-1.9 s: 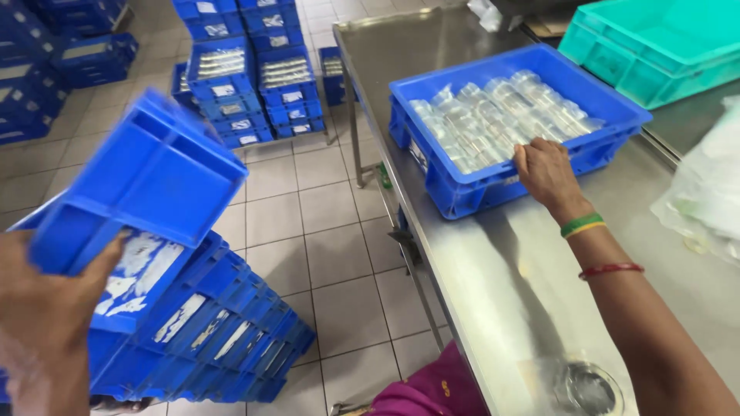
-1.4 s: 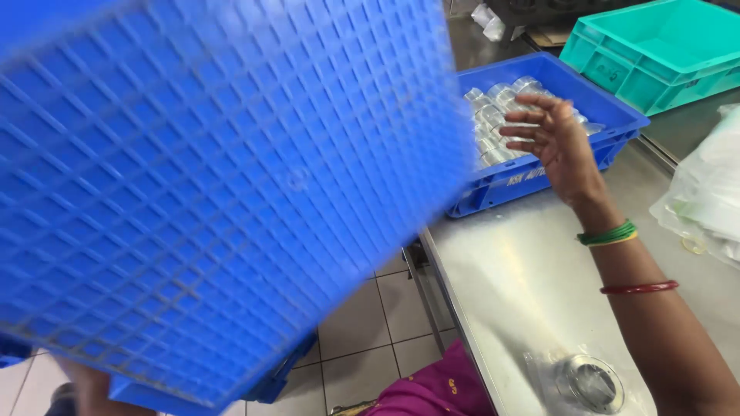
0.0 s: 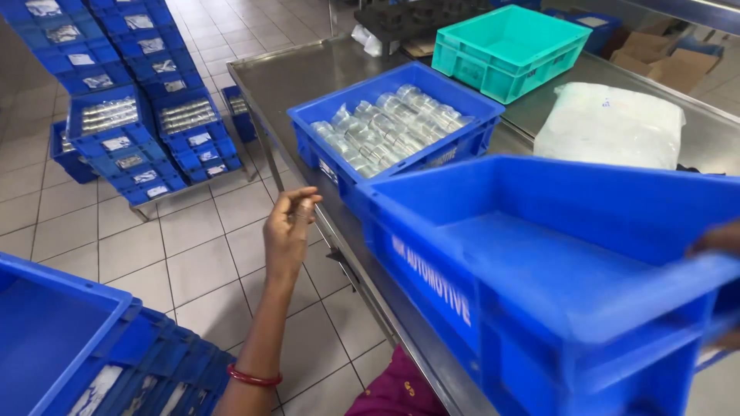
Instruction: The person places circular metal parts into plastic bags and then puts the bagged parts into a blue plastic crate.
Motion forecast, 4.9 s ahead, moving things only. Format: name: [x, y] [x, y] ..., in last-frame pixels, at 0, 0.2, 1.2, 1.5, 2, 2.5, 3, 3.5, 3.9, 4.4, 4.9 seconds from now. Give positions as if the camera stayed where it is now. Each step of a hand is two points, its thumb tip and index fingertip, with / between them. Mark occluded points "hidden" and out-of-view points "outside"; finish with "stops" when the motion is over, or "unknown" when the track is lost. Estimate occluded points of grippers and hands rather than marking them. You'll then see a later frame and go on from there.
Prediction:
blue plastic crate: hidden [527, 287] [494, 242] [466, 208] [388, 139] [352, 113] [351, 97] [354, 102] [406, 160] [406, 160] [379, 145]
blue crate of bagged parts: [393, 129] [393, 129] [393, 129] [359, 57] [330, 33] [308, 42] [298, 47] [310, 59] stops
black cloth: hidden [662, 180] [662, 180] [662, 180] [662, 180] [662, 180] [662, 180] [662, 180] [662, 180] [663, 156] [665, 121]
left hand: [310, 200]/[312, 191] [359, 219]/[349, 198] [335, 195]/[318, 170] [314, 158]/[301, 139] [361, 173]/[334, 142] [352, 155]/[329, 133] [347, 137]/[326, 118] [324, 146]/[303, 124] [311, 260]/[318, 264] [306, 168]/[308, 158] [310, 188]/[299, 160]

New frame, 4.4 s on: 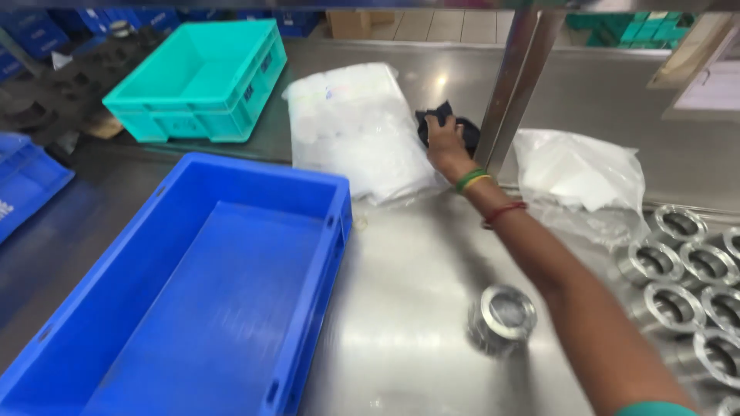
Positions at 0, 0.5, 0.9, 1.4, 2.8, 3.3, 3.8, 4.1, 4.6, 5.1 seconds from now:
blue plastic crate: [197, 295] [140, 329] [172, 364] [147, 396] outside [180, 379] [216, 340] [217, 351] [201, 349] [220, 337]
black cloth: [449, 129] [432, 105] outside [221, 290] [415, 137] [445, 160] stops
stack of bagged metal rings: [502, 319] [502, 319] [502, 319] [502, 319] [502, 319] [502, 319] [461, 302] [310, 347] outside outside
left hand: [70, 382]/[66, 359] outside outside outside outside outside outside outside outside outside
right hand: [433, 142]/[425, 119] [445, 114]/[448, 98] outside [187, 296]/[155, 269] [388, 163]/[357, 112] [502, 312]/[501, 278] [446, 337]/[449, 278] [312, 415]/[272, 323] outside [386, 398]/[367, 360]

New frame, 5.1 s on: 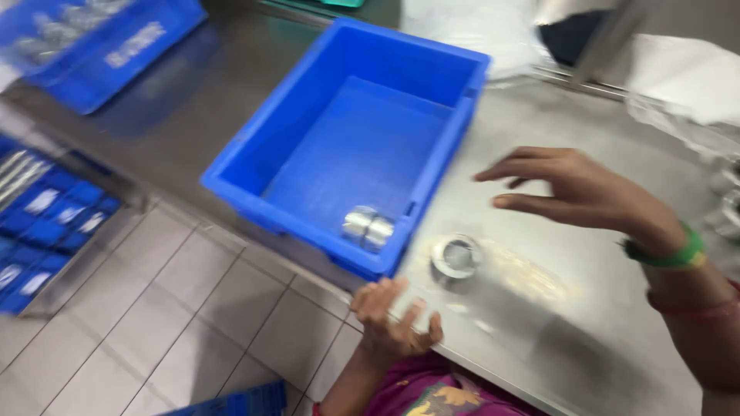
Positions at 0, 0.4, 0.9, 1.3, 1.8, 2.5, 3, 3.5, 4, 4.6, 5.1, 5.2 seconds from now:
circular metal part: hidden outside outside outside outside [691, 312] [667, 303] [681, 248] [667, 206] stops
circular metal part: hidden outside outside outside outside outside outside outside outside [567, 306] [605, 305] [588, 297]
clear plastic bag: [509, 295] [509, 295] [509, 295] [509, 295] [510, 284] [657, 309] [629, 302] [661, 247] [667, 206] stops
clear plastic bag: hidden hidden hidden hidden hidden [501, 291] [501, 291] [501, 291] [505, 302] [537, 294] [617, 309] [590, 324]
left hand: [434, 312]/[408, 296] [439, 253]/[439, 235] [448, 243]/[437, 227] [543, 348]/[538, 331] [564, 310]/[548, 312] [661, 305]/[643, 309] [621, 333]/[589, 294] [545, 354]/[545, 334] [565, 342]/[545, 335] [544, 288]/[529, 296] [606, 333]/[605, 266] [559, 312]/[563, 284]
right hand: [499, 208]/[479, 183] outside outside outside [650, 356]/[668, 315] [585, 313]/[598, 285] [590, 344]/[613, 299] [616, 231]/[631, 224] outside [557, 289]/[560, 283] [593, 320]/[595, 311] [582, 323]/[587, 322]

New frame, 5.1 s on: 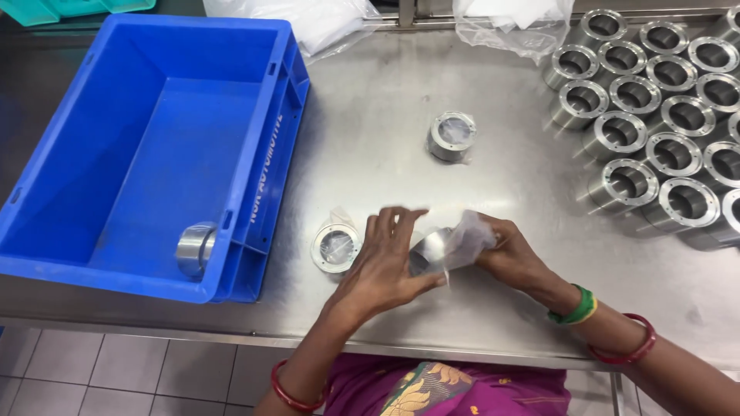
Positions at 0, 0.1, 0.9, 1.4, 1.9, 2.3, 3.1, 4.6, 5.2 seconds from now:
circular metal part: [451, 135] [451, 135] [451, 135] [446, 180] [76, 229] [145, 250] [163, 249] [159, 263] [159, 263]
circular metal part: [432, 248] [429, 242] [462, 118] [441, 157] [12, 223] [120, 243] [150, 255] [133, 261] [133, 261]
stack of clear plastic bags: hidden hidden hidden hidden hidden hidden hidden [310, 29] [431, 139]
clear plastic bag: [451, 135] [451, 135] [451, 135] [446, 183] [76, 229] [145, 250] [163, 249] [159, 263] [159, 263]
clear plastic bag: [457, 245] [447, 264] [461, 120] [441, 159] [13, 224] [122, 244] [152, 256] [133, 261] [133, 261]
left hand: [444, 273]/[422, 211] [418, 262]/[413, 235] [404, 194]/[389, 166] [444, 182]/[455, 139] [91, 226]/[12, 220] [139, 240]/[98, 222] [149, 196]/[149, 208] [164, 208]/[157, 208] [197, 198]/[178, 187]
right hand: [455, 258]/[455, 248] [450, 263]/[451, 261] [454, 110]/[467, 98] [429, 177]/[415, 132] [462, 70]/[462, 60] [382, 66]/[379, 61] outside [319, 18]/[321, 10] [465, 138]/[463, 112]

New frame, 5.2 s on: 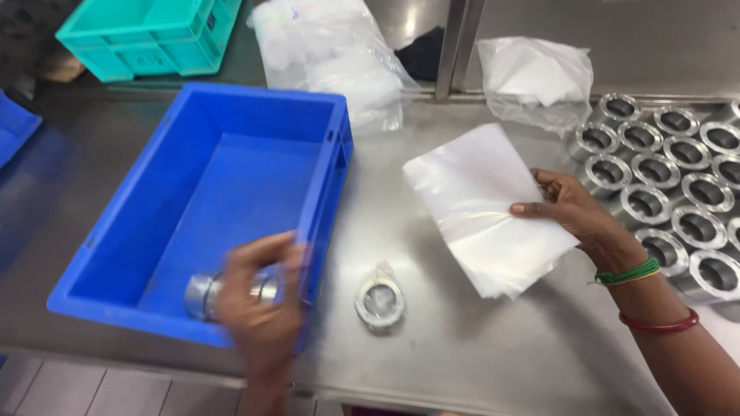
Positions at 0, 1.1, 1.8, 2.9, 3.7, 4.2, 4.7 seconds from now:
circular metal part: [657, 252] [657, 252] [657, 252] [661, 275] [546, 256] [479, 312] [497, 286]
stack of clear plastic bags: [488, 210] [550, 352] [504, 324] [476, 324] stops
clear plastic bag: hidden hidden hidden hidden [450, 317] [461, 316] [519, 299]
left hand: [298, 251]/[284, 241] [454, 296]/[443, 269] [404, 347]/[385, 282] [523, 377]/[485, 330] [495, 335]/[467, 332] [453, 302]/[453, 312] [501, 264]/[489, 270]
right hand: [515, 210]/[510, 186] [601, 260]/[529, 264] [531, 307]/[534, 288] [643, 299]/[676, 292] [524, 276]/[555, 230] [480, 309]/[484, 291] [466, 299]/[469, 270]

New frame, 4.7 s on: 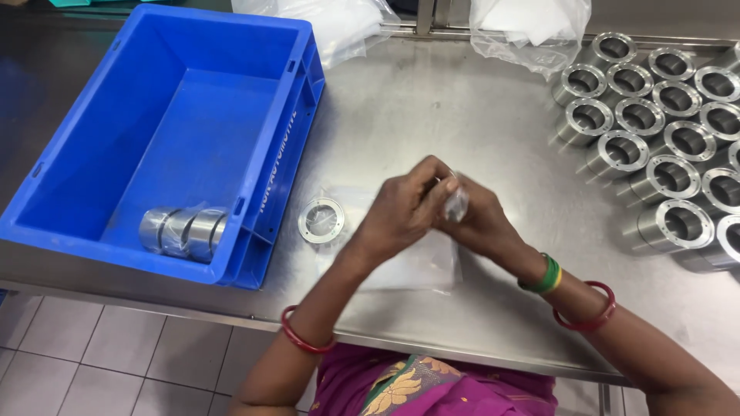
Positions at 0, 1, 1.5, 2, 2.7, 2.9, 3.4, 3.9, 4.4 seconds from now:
circular metal part: [451, 206] [477, 125] [434, 98] stops
circular metal part: [580, 84] [580, 84] [556, 91] [537, 96] [443, 197] [392, 211] [454, 202] [462, 193] [481, 197]
clear plastic bag: [454, 205] [478, 124] [434, 98] stops
clear plastic bag: hidden hidden [398, 222] [393, 223] [416, 206] [429, 200] [466, 215] [462, 201] [479, 201]
left hand: [453, 182]/[443, 190] [466, 263]/[458, 234] [447, 253]/[429, 256] [431, 223]/[429, 228] [421, 189]/[413, 195] [465, 163]/[454, 165] [442, 221]/[430, 194] [469, 189]/[442, 160] [471, 213]/[466, 201]
right hand: [425, 224]/[431, 196] [468, 107]/[481, 101] [538, 68]/[579, 38] [502, 113]/[554, 67] [444, 179]/[454, 175] [444, 218]/[454, 172] [457, 219]/[459, 206] [458, 233]/[462, 196] [470, 211]/[475, 177]

